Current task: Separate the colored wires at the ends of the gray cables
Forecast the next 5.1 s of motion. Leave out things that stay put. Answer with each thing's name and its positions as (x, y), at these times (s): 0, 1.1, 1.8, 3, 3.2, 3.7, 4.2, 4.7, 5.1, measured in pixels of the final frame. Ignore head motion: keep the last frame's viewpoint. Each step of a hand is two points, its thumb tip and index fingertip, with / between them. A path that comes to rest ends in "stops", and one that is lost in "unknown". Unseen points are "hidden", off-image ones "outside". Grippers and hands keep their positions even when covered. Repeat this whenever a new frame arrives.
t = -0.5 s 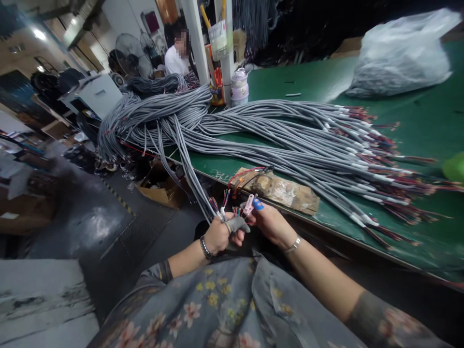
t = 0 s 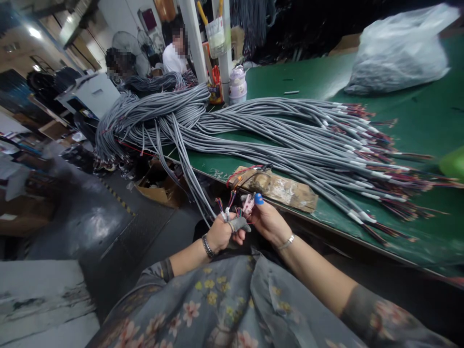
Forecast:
left hand: (248, 219)/(246, 229) (242, 212)/(241, 223) (241, 216)/(240, 226) (237, 218)/(238, 217) (241, 219)/(241, 217) (241, 223)/(241, 224) (247, 232)/(246, 234) (238, 244)/(243, 230) (246, 242)/(247, 238)
right hand: (255, 194)/(246, 200) (250, 196)/(244, 206) (256, 209)/(247, 220) (252, 191)/(245, 203) (253, 191)/(245, 201) (258, 197)/(248, 208) (248, 224)/(246, 226) (246, 235)/(246, 235) (246, 237)/(249, 238)

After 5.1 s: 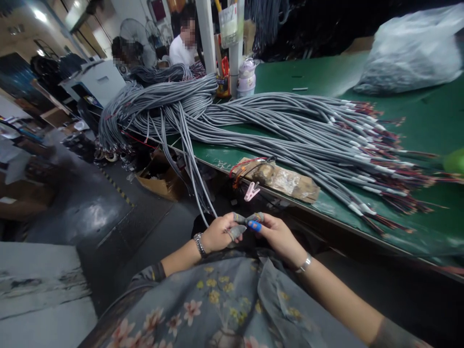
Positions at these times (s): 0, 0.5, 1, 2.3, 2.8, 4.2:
bunch of gray cables with colored wire ends: (199, 184) (200, 181) (199, 179) (198, 173) stops
left hand: (246, 229)/(247, 226) (246, 224)/(239, 229) (250, 230)/(240, 229) (239, 213)/(233, 220) stops
right hand: (246, 222)/(248, 225) (245, 220)/(251, 224) (240, 217)/(246, 220) (237, 206)/(239, 211) stops

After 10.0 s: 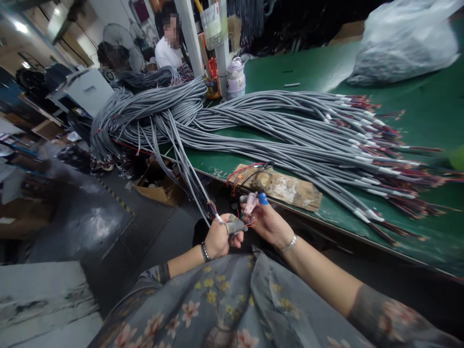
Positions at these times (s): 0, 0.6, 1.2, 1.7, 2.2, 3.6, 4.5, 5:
left hand: (245, 221)/(239, 227) (241, 218)/(237, 225) (242, 220)/(237, 225) (240, 221)/(235, 227) (237, 222)/(236, 228) (242, 219)/(239, 225) (241, 224)/(235, 230) (251, 235)/(242, 239)
right hand: (258, 193)/(246, 201) (256, 197)/(245, 203) (255, 196)/(246, 199) (256, 195)/(246, 200) (253, 197)/(249, 204) (257, 195)/(246, 197) (245, 222)/(244, 223) (237, 230)/(241, 230)

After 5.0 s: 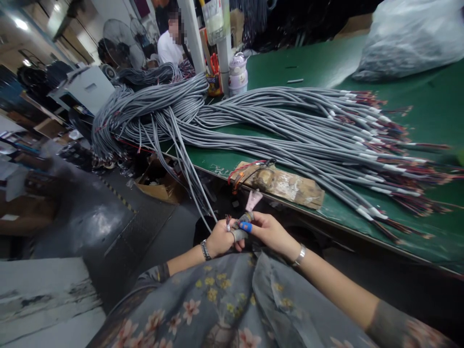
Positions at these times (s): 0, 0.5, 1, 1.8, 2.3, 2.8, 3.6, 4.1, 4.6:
left hand: (253, 232)/(244, 236) (248, 223)/(240, 231) (248, 223)/(241, 231) (241, 219)/(237, 225) (242, 220)/(237, 227) (240, 217)/(234, 226) (243, 222)/(237, 228) (246, 228)/(239, 233) (251, 232)/(241, 237)
right hand: (239, 227)/(242, 227) (241, 222)/(242, 222) (241, 218)/(244, 222) (241, 217)/(245, 221) (238, 217)/(244, 223) (239, 219)/(244, 223) (243, 218)/(245, 219) (243, 221)/(245, 219) (236, 224)/(242, 226)

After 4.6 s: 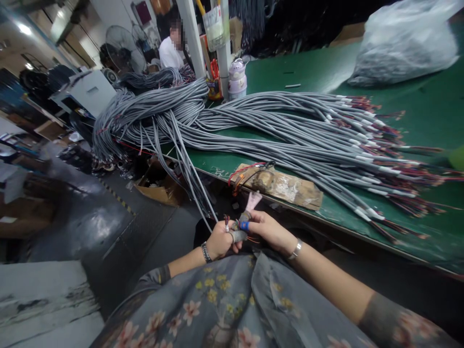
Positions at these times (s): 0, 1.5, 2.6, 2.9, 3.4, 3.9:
left hand: (251, 233)/(242, 238) (249, 219)/(245, 224) (248, 218)/(245, 224) (247, 217)/(243, 224) (244, 218)/(239, 225) (241, 215)/(238, 221)
right hand: (236, 225)/(242, 227) (258, 189)/(246, 197) (257, 191)/(248, 197) (259, 190)/(247, 200) (256, 197)/(249, 204) (257, 194)/(246, 200)

